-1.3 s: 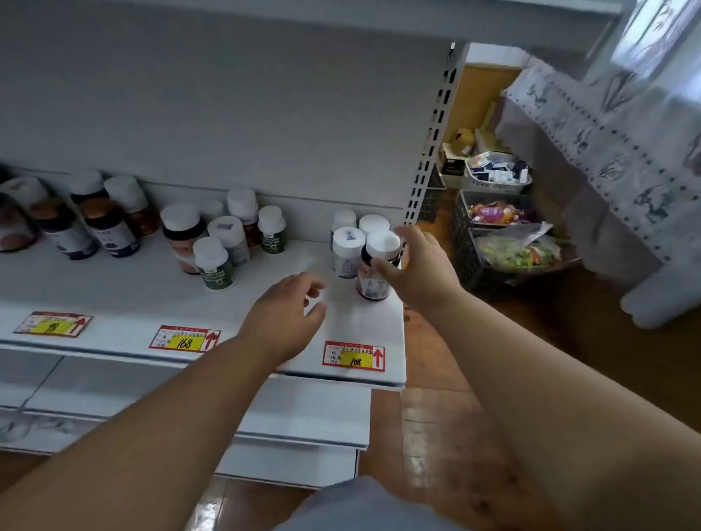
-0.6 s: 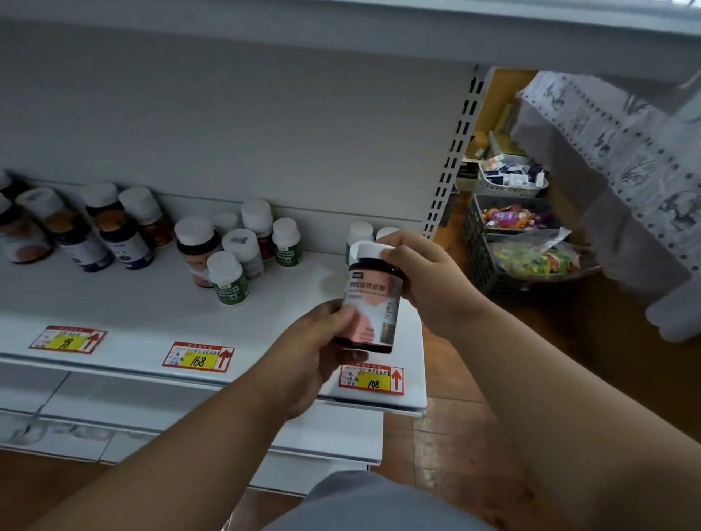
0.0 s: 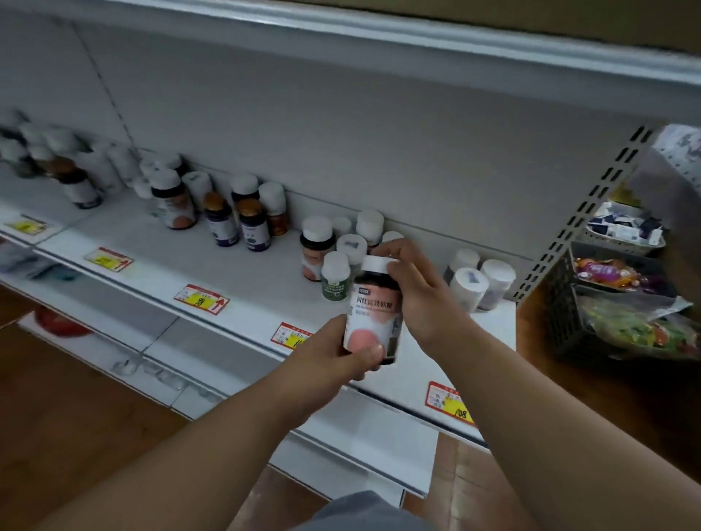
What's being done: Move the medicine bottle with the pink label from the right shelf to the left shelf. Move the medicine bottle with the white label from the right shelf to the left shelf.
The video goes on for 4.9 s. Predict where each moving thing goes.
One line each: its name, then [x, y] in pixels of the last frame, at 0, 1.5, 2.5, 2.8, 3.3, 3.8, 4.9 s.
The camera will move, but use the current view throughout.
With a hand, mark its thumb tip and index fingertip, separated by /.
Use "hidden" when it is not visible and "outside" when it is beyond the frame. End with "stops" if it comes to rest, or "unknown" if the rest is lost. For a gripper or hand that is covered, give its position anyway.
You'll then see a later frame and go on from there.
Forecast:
dark bottle with pink label: [373, 310] [103, 217] [102, 218] [102, 218] hidden hidden hidden
white bottle with barcode cap: [468, 289] [468, 289] [468, 289] [468, 289] [468, 289] [461, 293] [438, 347]
left hand: [384, 347]/[380, 323] [57, 224]/[67, 208] [100, 271]/[100, 261] [212, 323]/[214, 313] [377, 306]/[386, 301] [423, 319]/[429, 306] [401, 343]/[410, 322]
right hand: [384, 261]/[374, 261] [47, 191]/[63, 174] [100, 239]/[123, 220] [220, 298]/[245, 278] [400, 293]/[425, 277] [461, 300]/[470, 280] [426, 341]/[439, 318]

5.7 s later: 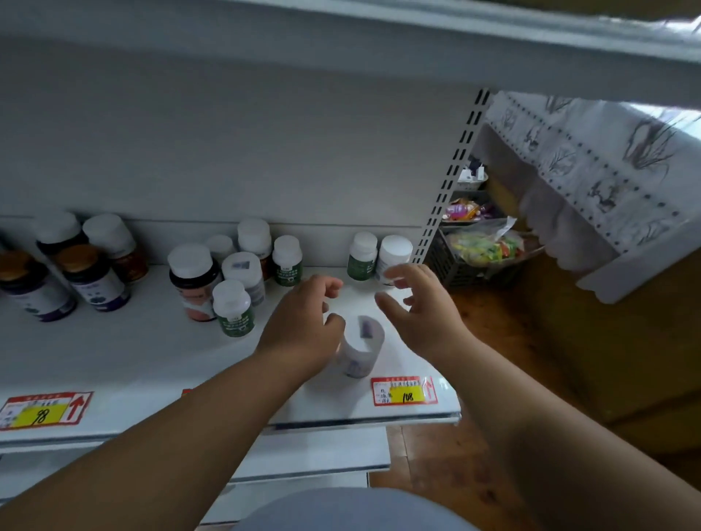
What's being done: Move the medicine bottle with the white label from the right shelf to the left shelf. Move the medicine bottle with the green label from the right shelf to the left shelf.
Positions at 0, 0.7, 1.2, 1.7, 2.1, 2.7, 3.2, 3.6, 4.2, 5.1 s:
white bottle with plain cap: [393, 257] [398, 267] [402, 331] [423, 342] [403, 347] stops
small bottle with green label: [363, 256] [363, 256] [363, 256] [363, 256] [363, 256] [363, 256] [350, 262] [340, 332] [192, 365] [159, 352]
left hand: [334, 313]/[341, 283] [346, 255]/[354, 259] [334, 321]/[355, 321] [362, 348]/[369, 324] [351, 378]/[370, 327] [363, 350]/[360, 300] [335, 296]/[319, 263] [381, 364]/[325, 298] [197, 411]/[156, 349] [117, 368]/[121, 323]
right hand: [375, 295]/[383, 274] [404, 246]/[402, 248] [399, 300]/[403, 284] [416, 311]/[420, 298] [392, 354]/[390, 317] [375, 256]/[377, 236] [346, 250]/[361, 236] [307, 273]/[326, 284] [152, 363]/[194, 327] [193, 301]/[212, 306]

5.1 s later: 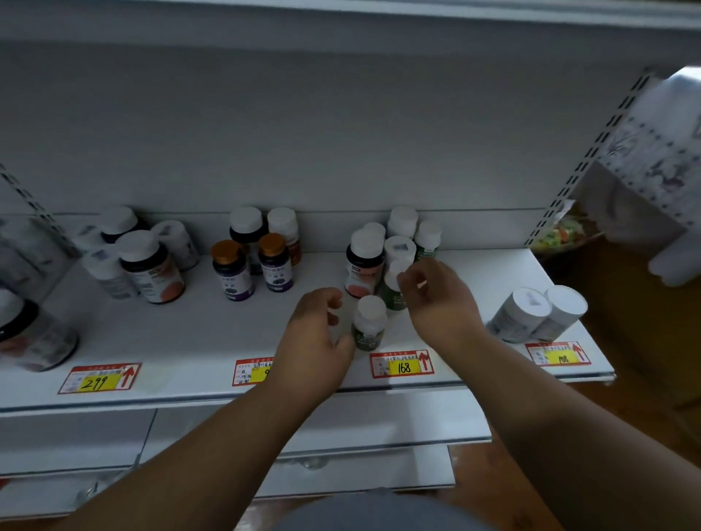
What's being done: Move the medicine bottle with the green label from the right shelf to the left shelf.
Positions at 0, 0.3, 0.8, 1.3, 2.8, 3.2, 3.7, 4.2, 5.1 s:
small bottle with green label: [394, 285] [396, 285] [401, 283] [413, 289] [403, 322] stops
white bottle with barcode cap: [400, 252] [400, 252] [400, 252] [400, 252] [397, 254] [434, 253] [462, 286] [536, 277] [609, 300]
left hand: [346, 330]/[346, 293] [370, 305]/[373, 275] [415, 291]/[405, 265] [395, 316]/[379, 289] [385, 287]/[391, 265] [385, 265]/[386, 239] [408, 286]/[413, 268] [512, 272]/[503, 256] [590, 312]/[559, 271]
right hand: [399, 274]/[407, 278] [389, 277]/[405, 262] [397, 238]/[403, 246] [408, 259]/[421, 255] [388, 254]/[401, 240] [448, 228]/[423, 215] [461, 258]/[439, 248] [550, 235]/[525, 238] [589, 286]/[584, 268]

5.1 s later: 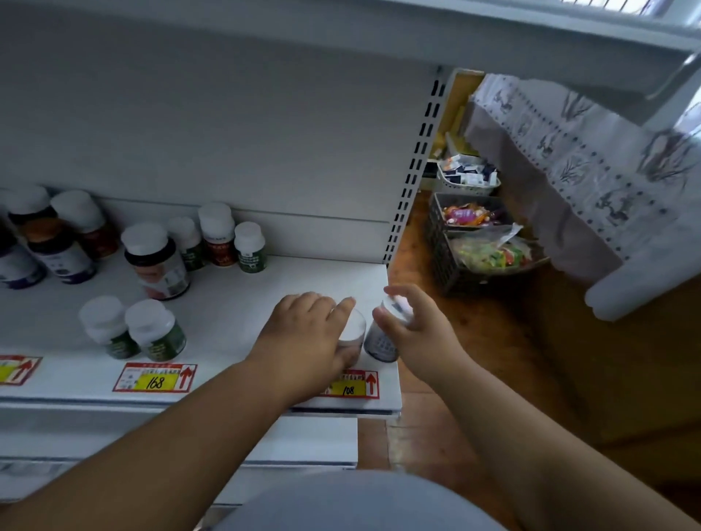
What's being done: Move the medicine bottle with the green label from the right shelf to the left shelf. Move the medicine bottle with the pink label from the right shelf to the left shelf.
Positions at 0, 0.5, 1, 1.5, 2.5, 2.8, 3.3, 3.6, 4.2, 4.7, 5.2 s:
white bottle with barcode cap: [389, 327] [379, 337] [374, 329] stops
small bottle with green label: [250, 246] [250, 246] [250, 246] [242, 247] [189, 331] [184, 328] stops
dark bottle with pink label: [156, 261] [156, 261] [156, 261] [156, 261] [156, 261] [156, 261] [156, 252] [156, 258] outside outside outside
left hand: [364, 340]/[354, 290] [363, 339]/[357, 288] [304, 311]/[290, 275] [169, 282]/[175, 246] [137, 344]/[161, 304] [131, 340]/[158, 303] [90, 277]/[112, 272] [58, 268]/[87, 260] outside outside outside
right hand: [373, 310]/[382, 290] [369, 325]/[369, 298] [301, 251]/[300, 240] [232, 248]/[240, 224] [175, 322]/[186, 302] [167, 323]/[176, 301] [130, 242]/[148, 215] [122, 247]/[142, 221] outside outside outside

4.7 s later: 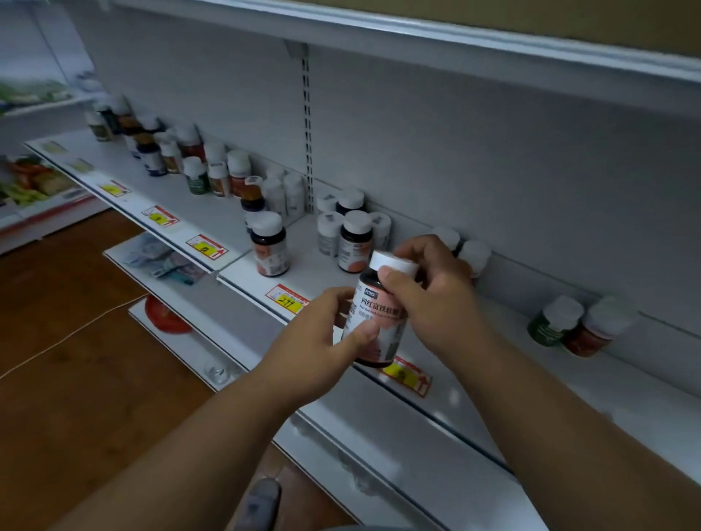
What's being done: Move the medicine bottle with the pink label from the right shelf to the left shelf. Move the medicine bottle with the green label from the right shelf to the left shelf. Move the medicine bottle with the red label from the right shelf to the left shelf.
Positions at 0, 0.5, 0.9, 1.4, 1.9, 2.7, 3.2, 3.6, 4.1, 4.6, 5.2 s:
dark bottle with pink label: [379, 309] [298, 256] stops
small bottle with green label: [554, 321] [554, 321] [554, 321] [554, 321] [554, 321] [543, 329] [552, 314] [560, 328] [519, 349] [531, 352] hidden
left hand: [376, 320]/[364, 291] [244, 237]/[259, 218] [264, 248]/[281, 222] [263, 245]/[275, 218] [337, 268]/[352, 251] [518, 319]/[529, 297] [515, 339]/[532, 327] [542, 437]/[579, 392] [547, 431]/[575, 386] [553, 441]/[580, 386] [590, 358]/[598, 318]
right hand: [377, 267]/[392, 259] [284, 244]/[301, 225] [286, 246]/[302, 228] [285, 248]/[305, 229] [378, 260]/[391, 243] [549, 317]/[561, 295] [577, 277]/[579, 287] [575, 310]/[589, 295] [521, 343]/[525, 325] [544, 331]/[539, 328] [606, 316]/[626, 308]

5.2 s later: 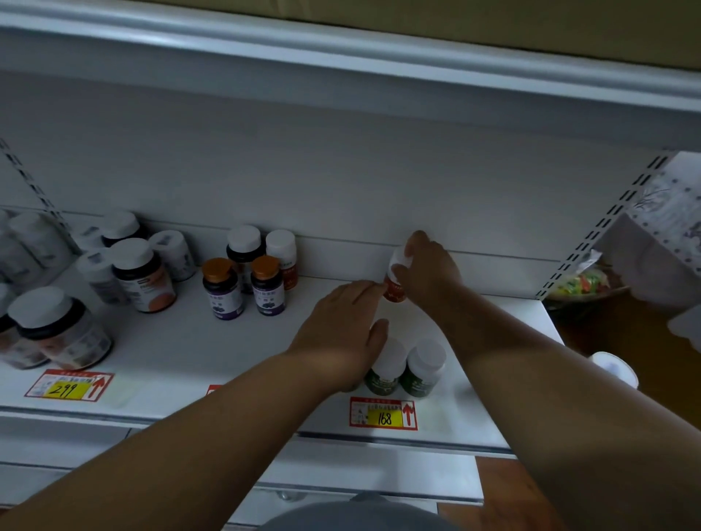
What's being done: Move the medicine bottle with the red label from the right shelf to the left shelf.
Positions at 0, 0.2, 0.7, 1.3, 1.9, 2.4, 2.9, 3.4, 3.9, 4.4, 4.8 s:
white bottle with red label: [398, 275] [400, 274] [294, 308] outside outside outside outside outside outside outside hidden
left hand: [385, 313]/[384, 273] [372, 305]/[362, 263] [240, 336]/[265, 291] outside outside outside outside outside outside outside outside
right hand: [398, 263]/[411, 250] [401, 241]/[410, 231] [274, 242]/[280, 246] outside outside outside outside outside outside outside outside

